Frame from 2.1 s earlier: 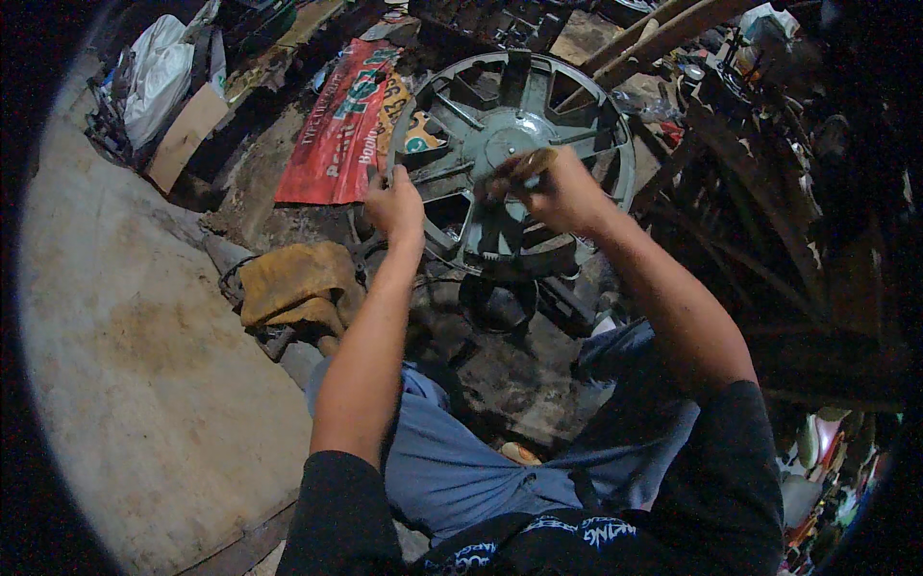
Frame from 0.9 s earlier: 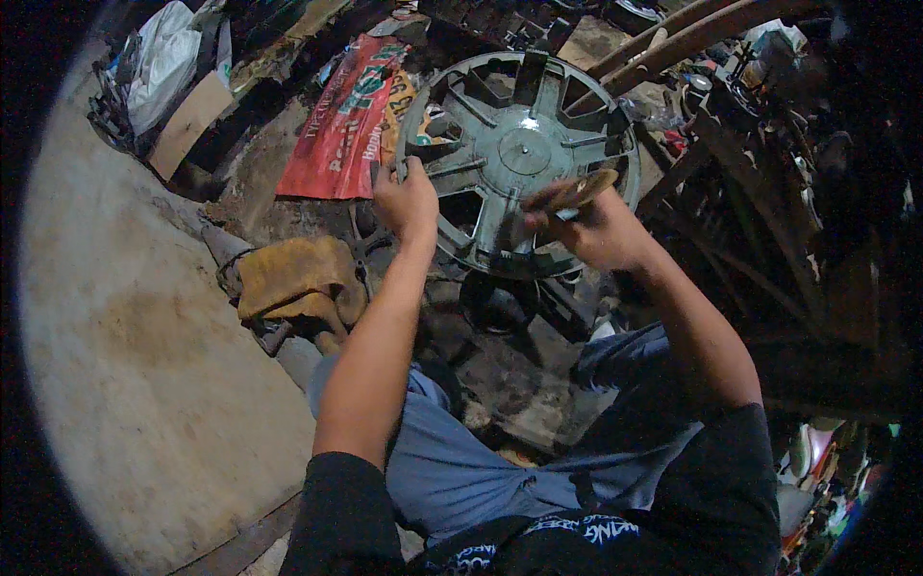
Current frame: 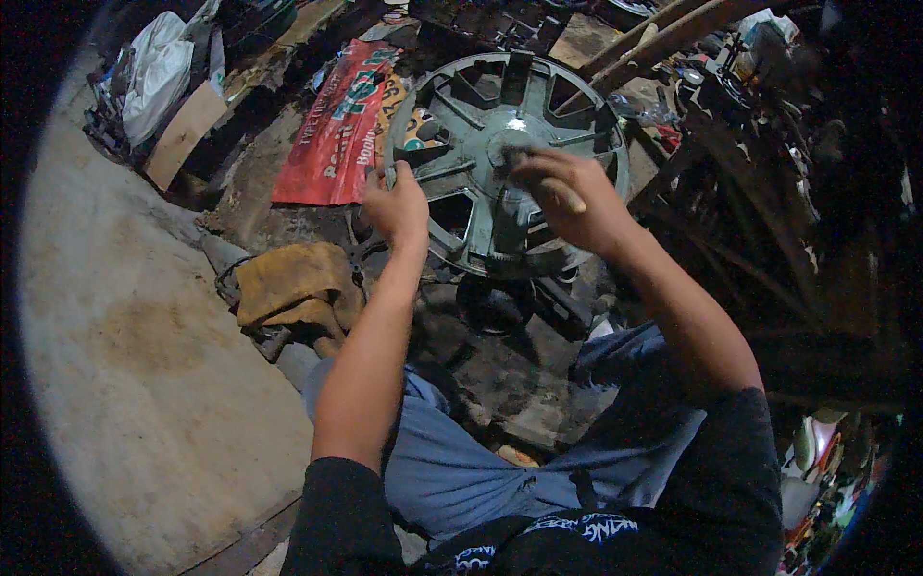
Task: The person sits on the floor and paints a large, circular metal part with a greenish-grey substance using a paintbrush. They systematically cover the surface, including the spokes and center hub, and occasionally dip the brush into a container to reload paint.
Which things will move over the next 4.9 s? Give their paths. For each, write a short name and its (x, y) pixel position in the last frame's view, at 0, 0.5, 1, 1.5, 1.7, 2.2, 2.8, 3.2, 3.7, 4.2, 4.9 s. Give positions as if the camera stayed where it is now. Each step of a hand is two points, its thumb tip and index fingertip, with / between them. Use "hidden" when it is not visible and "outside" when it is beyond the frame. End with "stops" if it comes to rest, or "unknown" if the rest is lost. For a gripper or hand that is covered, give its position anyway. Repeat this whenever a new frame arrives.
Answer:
wooden-handled paintbrush: (542, 179) (535, 177) (518, 191) (515, 203) (517, 192) (517, 170) (571, 140) (571, 155) (600, 143) (559, 169) (499, 181)
right hand: (539, 198)/(516, 181) (516, 201)/(515, 190) (514, 212)/(508, 198) (515, 223)/(508, 212) (518, 208)/(513, 201) (513, 201)/(507, 193) (553, 146)/(555, 145) (550, 170)/(546, 162) (584, 154)/(570, 138) (540, 184)/(533, 175) (505, 197)/(470, 181)

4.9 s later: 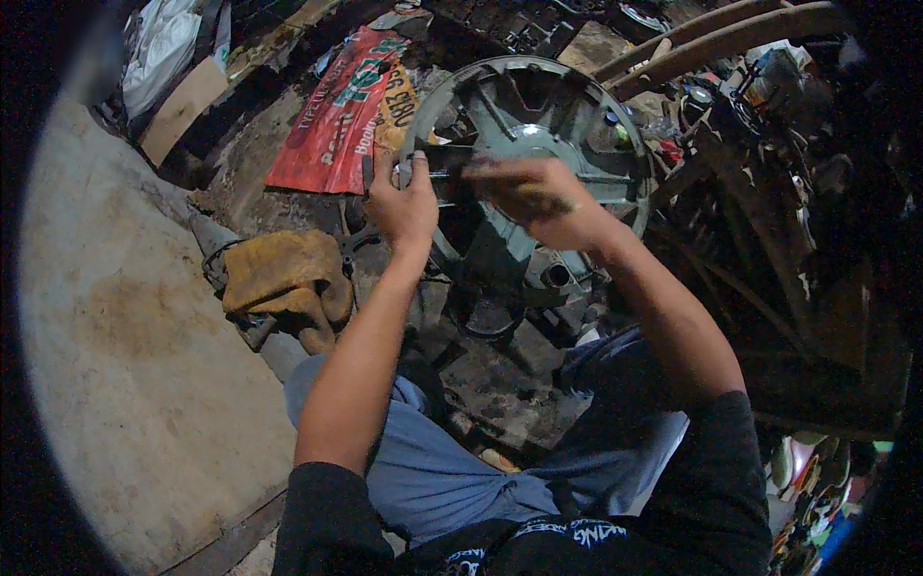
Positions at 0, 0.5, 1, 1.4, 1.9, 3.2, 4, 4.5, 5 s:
grey-green spoked wheel cover: (528, 166) (525, 174) (524, 176) (520, 176) (524, 177) (525, 178) (539, 93) (543, 79) (556, 64)
wooden-handled paintbrush: (505, 184) (498, 194) (487, 199) (454, 193) (457, 185) (497, 181) (606, 187) (563, 191) (578, 177)
left hand: (412, 152)/(404, 153) (415, 162)/(408, 165) (414, 158)/(411, 170) (382, 174)/(395, 172) (400, 180)/(410, 170) (398, 179)/(402, 171) (367, 129)/(370, 115) (371, 130)/(369, 113) (366, 128)/(361, 111)
right hand: (510, 201)/(476, 182) (503, 208)/(487, 201) (499, 207)/(471, 196) (461, 207)/(435, 190) (469, 209)/(454, 184) (491, 199)/(479, 183) (576, 174)/(574, 156) (526, 194)/(523, 169) (531, 187)/(536, 169)

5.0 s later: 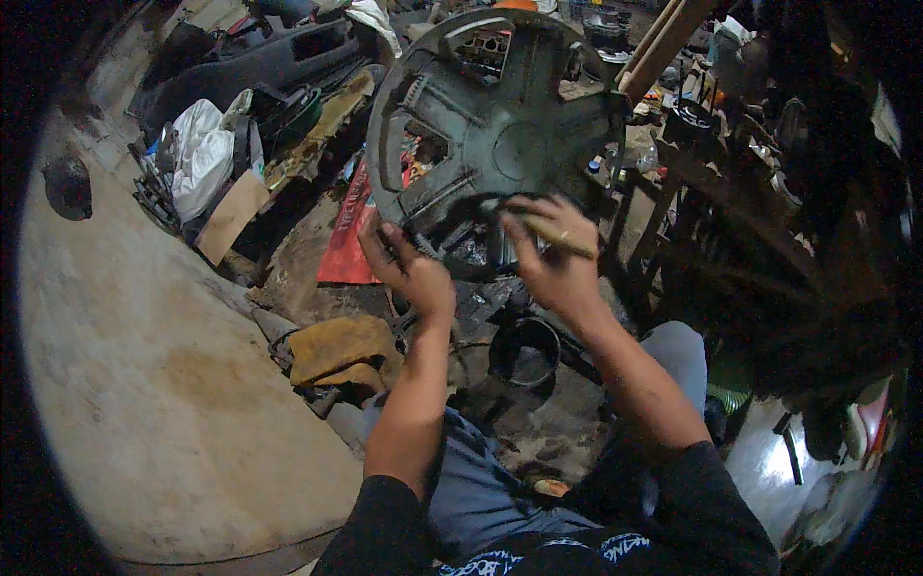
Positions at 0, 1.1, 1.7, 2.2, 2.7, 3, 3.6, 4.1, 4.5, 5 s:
grey-green spoked wheel cover: (505, 147) (499, 160) (497, 154) (491, 151) (516, 165) (501, 165) (492, 167) (493, 172) (478, 164) (471, 164)
wooden-handled paintbrush: (534, 225) (522, 231) (515, 247) (647, 186) (549, 237) (561, 227) (582, 216) (518, 288) (646, 187) (703, 163)
left hand: (388, 223)/(384, 212) (389, 227)/(389, 217) (381, 232)/(381, 225) (365, 238)/(363, 226) (379, 226)/(380, 216) (373, 227)/(372, 215) (362, 229)/(364, 217) (364, 223)/(362, 211) (352, 232)/(352, 218) (358, 237)/(357, 223)
right hand: (503, 241)/(501, 227) (505, 248)/(497, 212) (507, 247)/(500, 228) (634, 170)/(629, 167) (524, 243)/(526, 233) (531, 232)/(533, 221) (563, 223)/(557, 205) (521, 305)/(505, 282) (630, 181)/(633, 168) (721, 162)/(700, 149)

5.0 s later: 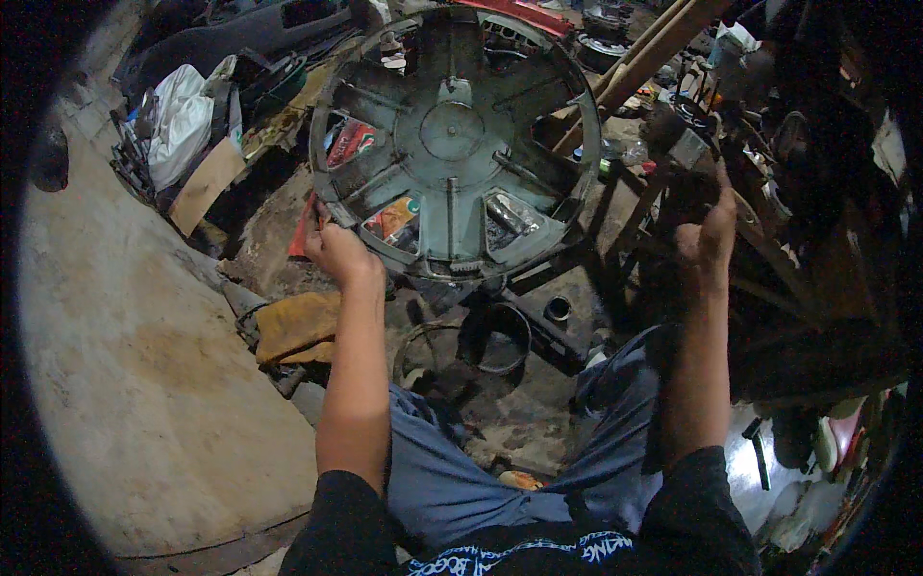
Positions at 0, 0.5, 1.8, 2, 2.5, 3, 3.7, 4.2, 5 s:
grey-green spoked wheel cover: (453, 140) (515, 141) (469, 171) (456, 169) (415, 161) (427, 154) (421, 164) (432, 158) (428, 159)
wooden-handled paintbrush: (699, 161) (680, 173) (624, 135) (620, 129) (606, 142) (527, 190) (514, 195) (480, 242) (480, 227)
left hand: (329, 210)/(329, 195) (392, 201)/(393, 185) (336, 203)/(386, 203) (330, 214)/(357, 212) (321, 202)/(348, 217) (346, 209)/(352, 211) (345, 209)/(345, 212) (360, 202)/(360, 201) (365, 203)/(363, 201)
right hand: (718, 162)/(697, 147) (691, 170)/(666, 156) (639, 125)/(606, 120) (631, 119)/(605, 122) (616, 126)/(599, 135) (509, 187)/(504, 182) (490, 204)/(485, 186) (465, 250)/(463, 236) (467, 233)/(465, 217)

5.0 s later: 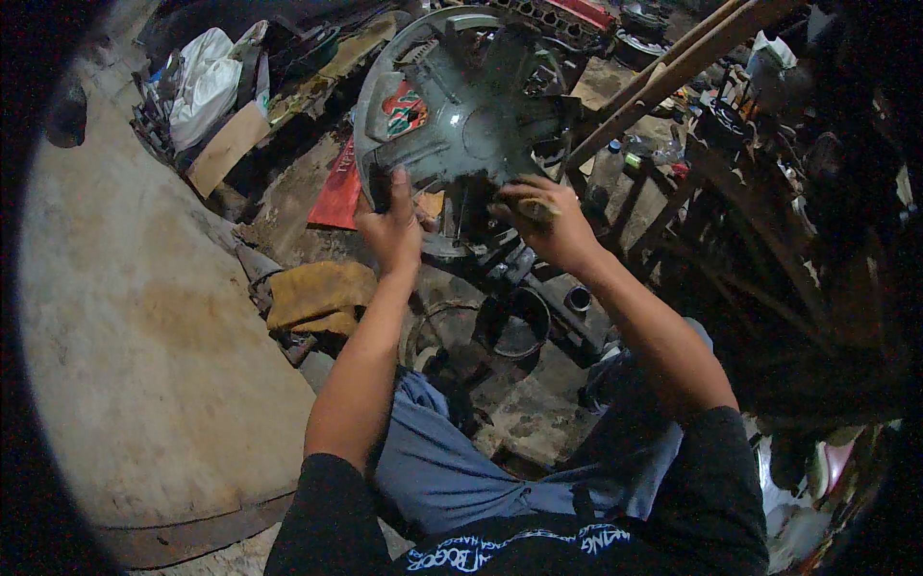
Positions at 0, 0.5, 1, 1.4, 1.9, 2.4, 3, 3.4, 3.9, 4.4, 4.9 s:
grey-green spoked wheel cover: (470, 132) (470, 135) (479, 131) (475, 131) (488, 136) (498, 134) (493, 133) (501, 129) (514, 123) (502, 122) (490, 120)
wooden-handled paintbrush: (516, 207) (519, 205) (513, 228) (546, 176) (615, 185) (546, 241) (540, 246) (548, 224) (551, 237) (525, 250) (519, 245)
left hand: (401, 171)/(398, 169) (394, 173)/(397, 175) (410, 175)/(394, 172) (413, 176)/(402, 176) (447, 186)/(415, 162) (474, 176)/(432, 146) (469, 172)/(426, 144) (468, 173)/(428, 146) (477, 167)/(446, 145) (466, 168)/(436, 144) (452, 161)/(423, 148)
right hand: (502, 212)/(502, 196) (509, 212)/(506, 193) (519, 241)/(501, 221) (539, 183)/(536, 159) (605, 183)/(598, 171) (540, 263)/(524, 237) (545, 270)/(524, 226) (548, 245)/(529, 206) (547, 251)/(524, 222) (529, 263)/(510, 226) (525, 264)/(508, 231)

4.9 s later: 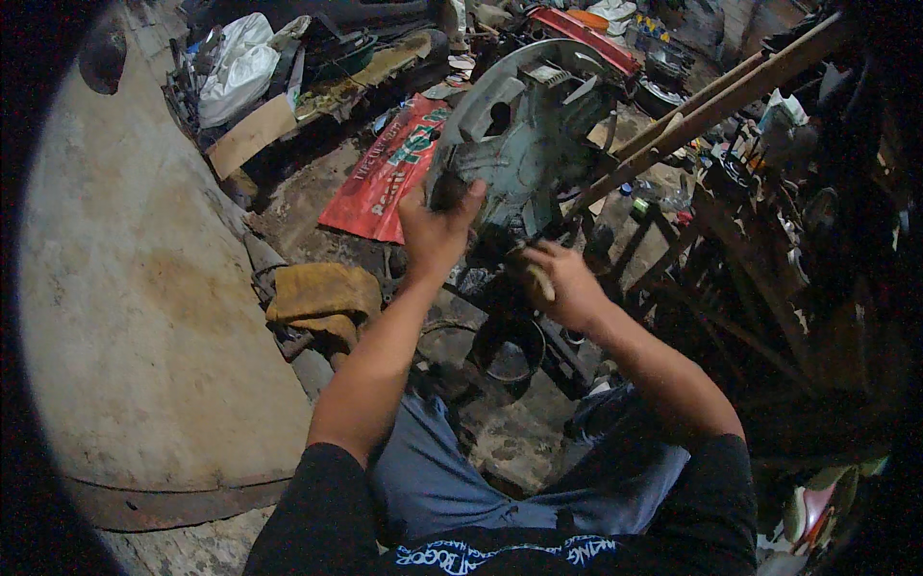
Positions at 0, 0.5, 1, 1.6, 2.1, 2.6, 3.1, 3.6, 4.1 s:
wooden-handled paintbrush: (528, 269) (547, 240) (540, 241) (537, 251) (558, 233) (560, 238) (541, 235) (512, 290) (554, 206)
left hand: (484, 180)/(456, 165) (481, 184)/(455, 163) (469, 178)/(449, 163) (469, 180)/(446, 162) (472, 176)/(449, 160) (472, 182)/(452, 167) (464, 179)/(450, 171) (454, 174)/(440, 169) (423, 168)/(419, 168)
right hand: (532, 288)/(520, 255) (539, 265)/(534, 229) (539, 256)/(528, 231) (532, 269)/(520, 238) (540, 237)/(544, 222) (538, 253)/(531, 232) (537, 266)/(529, 222) (512, 300)/(498, 265) (544, 219)/(542, 203)

